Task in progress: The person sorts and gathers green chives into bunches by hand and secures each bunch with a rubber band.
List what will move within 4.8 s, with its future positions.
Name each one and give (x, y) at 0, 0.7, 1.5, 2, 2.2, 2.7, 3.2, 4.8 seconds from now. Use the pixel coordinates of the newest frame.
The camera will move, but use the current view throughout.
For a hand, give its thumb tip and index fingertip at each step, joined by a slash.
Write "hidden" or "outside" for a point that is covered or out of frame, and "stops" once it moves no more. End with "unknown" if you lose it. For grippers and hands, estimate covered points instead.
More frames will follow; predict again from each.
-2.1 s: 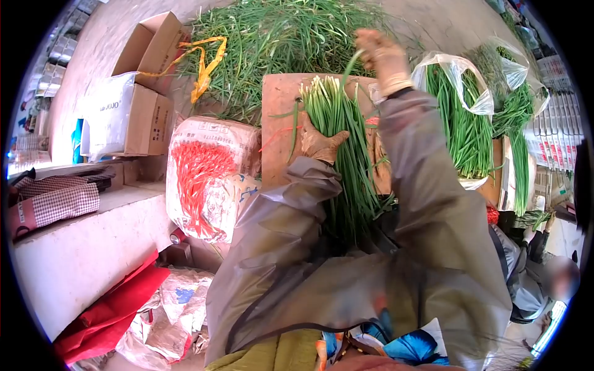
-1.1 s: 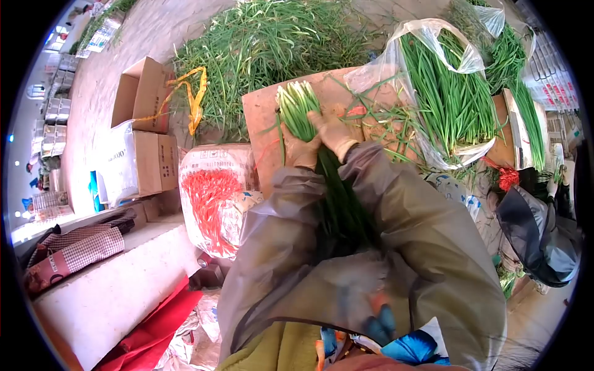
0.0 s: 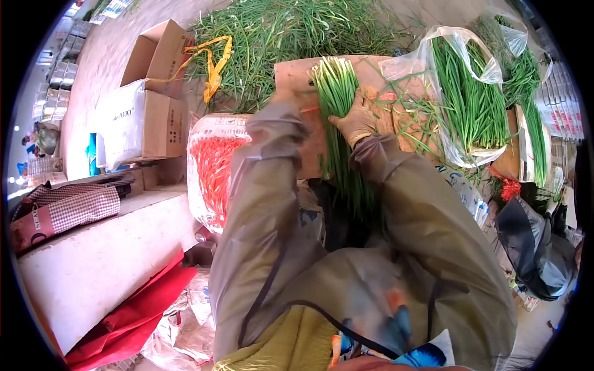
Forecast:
large bunch of green chives: (342, 134) (339, 134) (340, 143) (359, 139) (359, 136) (354, 138) (351, 142) (354, 126)
red tie band: (311, 109) (331, 102) (358, 94) (372, 98) (369, 96) (365, 96) (364, 93) hidden
left hand: (297, 98)/(294, 96) (290, 115)/(284, 114) (352, 108)/(354, 99) (374, 97)/(371, 93) (372, 93)/(369, 90) (363, 99)/(363, 93) (367, 89)/(362, 81) (361, 93)/(363, 84)
right hand: (332, 118)/(363, 89) (334, 118)/(366, 89) (336, 118)/(364, 91) (388, 106)/(389, 104) (377, 90)/(376, 89) (370, 92)/(362, 92) (359, 95)/(358, 94) (375, 91)/(378, 91)

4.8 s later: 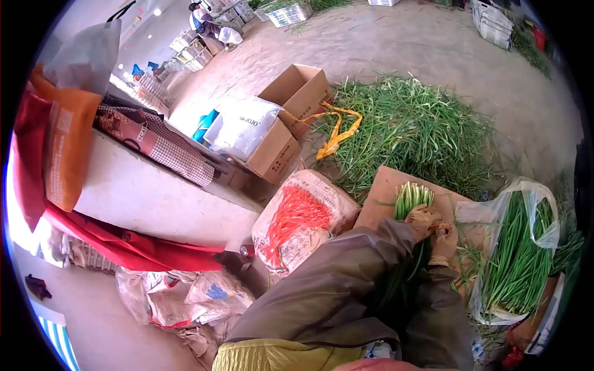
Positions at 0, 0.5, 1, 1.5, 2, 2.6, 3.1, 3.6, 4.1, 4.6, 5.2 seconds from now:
large bunch of green chives: (411, 246) (412, 256) (408, 260) (459, 290) (471, 236) (426, 245) (394, 256) (408, 258) (413, 239) (423, 260) (378, 353)
red tie band: hidden (411, 223) (421, 221) (438, 220) (448, 221) (457, 221) (430, 261) (429, 264) (421, 244) (414, 258) (382, 351)
left hand: (429, 222)/(435, 215) (422, 247)/(430, 240) (408, 237)/(408, 225) (435, 265)/(455, 266) (430, 227)/(452, 229) (409, 257)/(418, 230) (314, 228)/(319, 216) (393, 274)/(409, 242) (422, 257)/(426, 228) (423, 285)/(431, 256) outside/(397, 370)
right hand: (440, 224)/(444, 226) (434, 214)/(433, 215) (414, 254)/(426, 240) (451, 271)/(452, 255) (436, 208)/(445, 199) (394, 267)/(400, 260) (426, 307)/(423, 304) (413, 287)/(420, 288) (439, 264)/(431, 272) (494, 302)/(490, 295) outside/(439, 345)

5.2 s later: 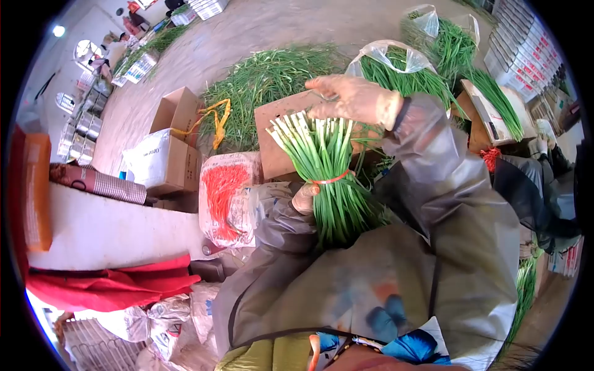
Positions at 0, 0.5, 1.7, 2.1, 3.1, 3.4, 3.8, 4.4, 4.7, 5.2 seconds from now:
large bunch of green chives: (334, 185) (338, 190) (289, 104) (299, 117) (237, 154) (255, 156) (259, 159) (230, 161) (238, 161) (240, 160)
red tie band: (332, 179) (340, 192) hidden (324, 147) (260, 162) (262, 159) (272, 158) (233, 157) (244, 155) (258, 155)
left hand: (316, 187)/(347, 164) (324, 205)/(357, 174) (298, 125)/(296, 114) (270, 136)/(279, 108) (223, 161)/(233, 144) (232, 153)/(249, 140) (241, 161)/(258, 144) (207, 169)/(225, 146) (212, 167)/(233, 144) (223, 164)/(235, 146)
right hand: (318, 111)/(313, 89) (371, 71)/(359, 51) (302, 112)/(304, 93) (293, 105)/(294, 106) (357, 188)/(346, 178) (371, 148)/(374, 136) (335, 163)/(335, 159) (372, 177)/(373, 168) (322, 157)/(318, 151) (334, 160)/(339, 162)

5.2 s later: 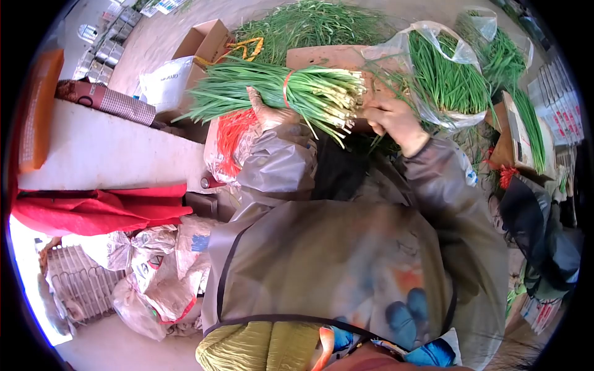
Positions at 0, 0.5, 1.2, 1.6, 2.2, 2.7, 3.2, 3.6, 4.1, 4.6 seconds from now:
large bunch of green chives: (265, 91) (260, 82) (292, 83) (297, 87) (330, 102) (341, 98) (342, 97) (337, 96) (382, 98) (333, 86)
red tie band: (286, 89) (306, 91) (325, 110) (331, 117) (342, 123) (351, 143) (353, 146) (347, 144) (383, 115) (349, 153)
left hand: (247, 87)/(263, 73) (261, 84)/(274, 70) (285, 83)/(299, 74) (299, 88)/(306, 80) (329, 110)/(346, 108) (346, 123)/(348, 108) (346, 124)/(349, 110) (340, 124)/(345, 111) (325, 121)/(319, 109) (338, 108)/(336, 89)
right hand: (369, 111)/(373, 114) (333, 136)/(342, 136) (356, 137)/(351, 105) (360, 137)/(362, 102) (367, 131)/(367, 111) (377, 95)/(382, 78) (382, 101)/(383, 102) (436, 103)/(440, 97) (389, 129)/(379, 117) (339, 92)/(343, 65)

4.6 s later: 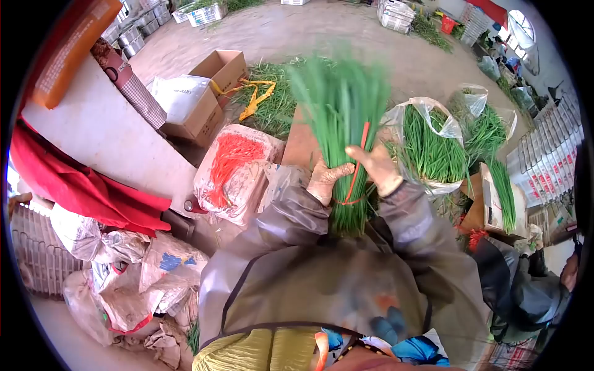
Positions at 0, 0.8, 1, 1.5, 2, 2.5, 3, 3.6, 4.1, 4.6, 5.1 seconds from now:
large bunch of green chives: (345, 144) (196, 193) (167, 270) (200, 326) (200, 326) hidden hidden hidden hidden hidden hidden
red tie band: (348, 201) (231, 224) (191, 260) hidden hidden hidden hidden hidden hidden hidden hidden
red tie band: hidden hidden hidden hidden hidden hidden (224, 135) (300, 133) (353, 136) stops
left hand: (348, 163)/(347, 147) (196, 214)/(194, 201) (172, 274)/(171, 266) (207, 313)/(209, 313) (248, 175)/(246, 175) (268, 153)/(266, 157) (231, 126)/(235, 120) (379, 138)/(382, 134) (371, 168)/(373, 162) (388, 172)/(391, 167) (411, 175)/(412, 170)
right hand: (352, 150)/(357, 128) (204, 141)/(210, 123) (258, 126)/(260, 116) (350, 158)/(348, 153) (339, 197)/(336, 193) (343, 188)/(341, 184) (360, 133)/(359, 123) (396, 188)/(396, 182) (415, 159)/(418, 164) (435, 160)/(440, 160) (412, 162)/(421, 163)

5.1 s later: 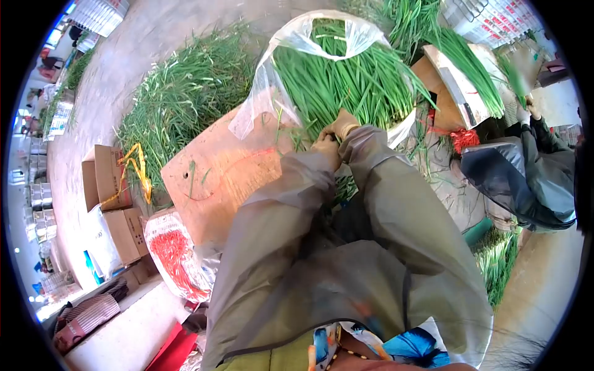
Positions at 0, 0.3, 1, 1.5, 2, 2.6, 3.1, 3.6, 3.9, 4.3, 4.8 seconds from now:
small handful of green chives: hidden (385, 84) (316, 290) (250, 225) (259, 217) (253, 321) (254, 330) (259, 316) (264, 315) (248, 319) (240, 318)
left hand: (337, 152)/(336, 141) (305, 187)/(307, 170) (296, 279)/(312, 261) (220, 228)/(241, 201) (238, 216)/(264, 202) (267, 349)/(278, 317) (262, 348)/(266, 326) (276, 336)/(266, 315) (278, 333)/(267, 316) (263, 338)/(264, 322) (235, 332)/(260, 314)
right hand: (328, 130)/(342, 113) (399, 114)/(402, 95) (352, 294)/(344, 268) (301, 231)/(288, 202) (283, 212)/(283, 206) (273, 256)/(244, 241) (257, 324)/(254, 306) (324, 249)/(323, 240) (286, 305)/(290, 299) (270, 312)/(269, 301) outside

